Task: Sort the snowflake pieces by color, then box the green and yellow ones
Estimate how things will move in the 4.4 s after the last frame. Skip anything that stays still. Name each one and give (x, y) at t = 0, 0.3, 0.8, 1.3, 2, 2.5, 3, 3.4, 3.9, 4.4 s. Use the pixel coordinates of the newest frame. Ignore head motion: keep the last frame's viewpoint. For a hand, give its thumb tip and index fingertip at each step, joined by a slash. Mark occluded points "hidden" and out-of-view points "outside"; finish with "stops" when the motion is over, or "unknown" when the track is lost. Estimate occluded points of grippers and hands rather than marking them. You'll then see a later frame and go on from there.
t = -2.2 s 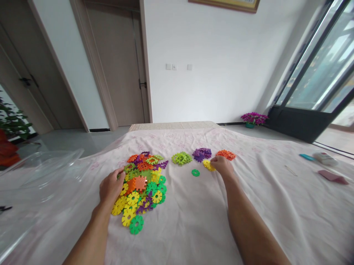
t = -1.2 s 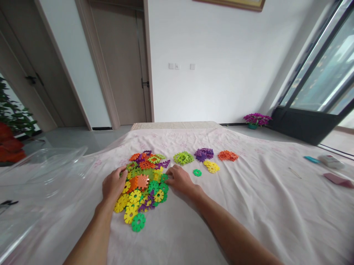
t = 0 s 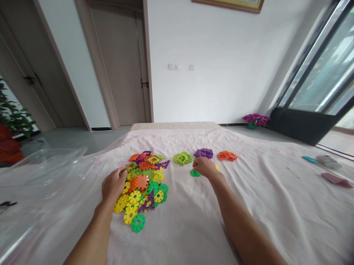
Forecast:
green snowflake disc: (164, 188) (164, 188) (164, 186) (190, 173) stops
lime green snowflake piece: hidden hidden hidden hidden (161, 175) (168, 170) (179, 159) (176, 161) stops
yellow snowflake disc: hidden hidden hidden hidden hidden (159, 176) (159, 176) (159, 176) (159, 174) (198, 160)
right hand: (197, 170)/(195, 168) (178, 179)/(176, 178) (166, 188)/(166, 182) (192, 171)/(191, 170) (164, 180)/(157, 176) (173, 169)/(166, 166) (186, 163)/(181, 157) (163, 181)/(163, 178) (165, 177)/(165, 177) (201, 158)/(199, 157)

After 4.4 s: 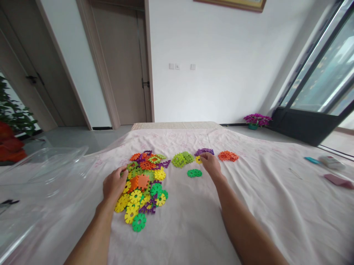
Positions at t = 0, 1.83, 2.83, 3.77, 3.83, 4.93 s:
yellow snowflake disc: (160, 174) (160, 174) (163, 172) (208, 166) stops

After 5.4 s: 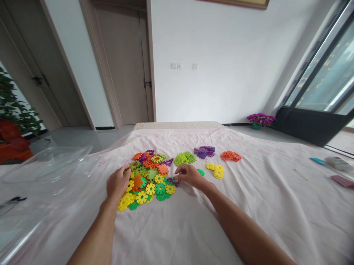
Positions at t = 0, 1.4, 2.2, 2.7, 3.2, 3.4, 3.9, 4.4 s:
purple toothed frame piece: (174, 180) (196, 152) stops
green snowflake disc: (169, 181) (171, 181) (186, 173) (189, 173) (193, 174) stops
yellow snowflake disc: (170, 189) (170, 189) (170, 189) (170, 189) (169, 188) (179, 176) (210, 168) hidden
right hand: (175, 177)/(177, 175) (174, 185)/(172, 179) (188, 169)/(186, 170) (178, 181)/(176, 178) (172, 189)/(172, 184) (180, 176)/(180, 176) (211, 166)/(210, 166) (200, 168)/(197, 167)

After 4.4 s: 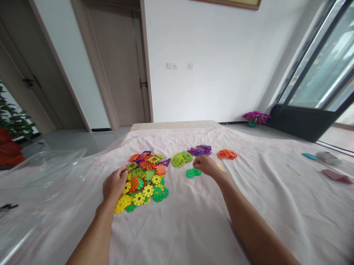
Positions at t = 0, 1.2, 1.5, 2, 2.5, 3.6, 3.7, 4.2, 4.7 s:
yellow snowflake disc: hidden (161, 182) (178, 170) (207, 165) (207, 165) (207, 165) hidden hidden hidden
yellow snowflake disc: hidden hidden (156, 180) (156, 180) (156, 180) (156, 180) (156, 180) (167, 188) (168, 181)
right hand: (197, 167)/(194, 167) (166, 188)/(163, 183) (183, 168)/(180, 168) (212, 164)/(209, 161) (184, 172)/(181, 173) (185, 173)/(186, 175) (188, 174)/(189, 174) (168, 193)/(167, 185) (168, 184)/(169, 179)

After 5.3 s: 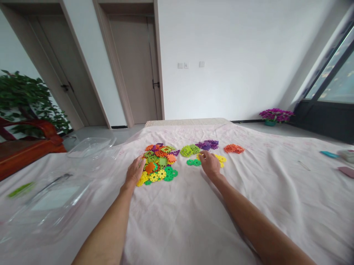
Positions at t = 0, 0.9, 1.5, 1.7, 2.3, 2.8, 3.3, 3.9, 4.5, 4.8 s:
green snowflake disc: (174, 174) (172, 171) (187, 161) stops
green snowflake disc: hidden hidden (168, 169) (168, 169) (168, 169) (168, 169) (168, 169) (168, 169) (180, 160) (195, 158)
right hand: (200, 156)/(199, 154) (175, 174)/(174, 169) (189, 160)/(188, 161) (195, 161)/(194, 160) (169, 182)/(172, 175) (170, 180)/(170, 174) (173, 176)/(173, 175) (169, 173)/(171, 167) (182, 162)/(183, 162) (196, 159)/(197, 157)

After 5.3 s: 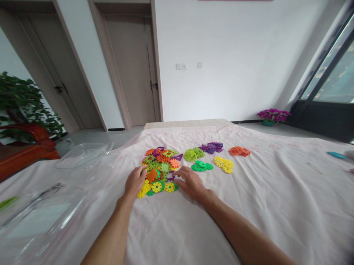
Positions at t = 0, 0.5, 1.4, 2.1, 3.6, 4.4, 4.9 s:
green snowflake disc: (175, 186) (175, 186) (175, 186) (174, 185) (218, 163) stops
orange toothed square piece: (175, 163) (175, 163) (175, 163) (175, 163) (175, 163) (220, 146) (236, 152)
right hand: (176, 180)/(174, 175) (170, 191)/(170, 183) unknown

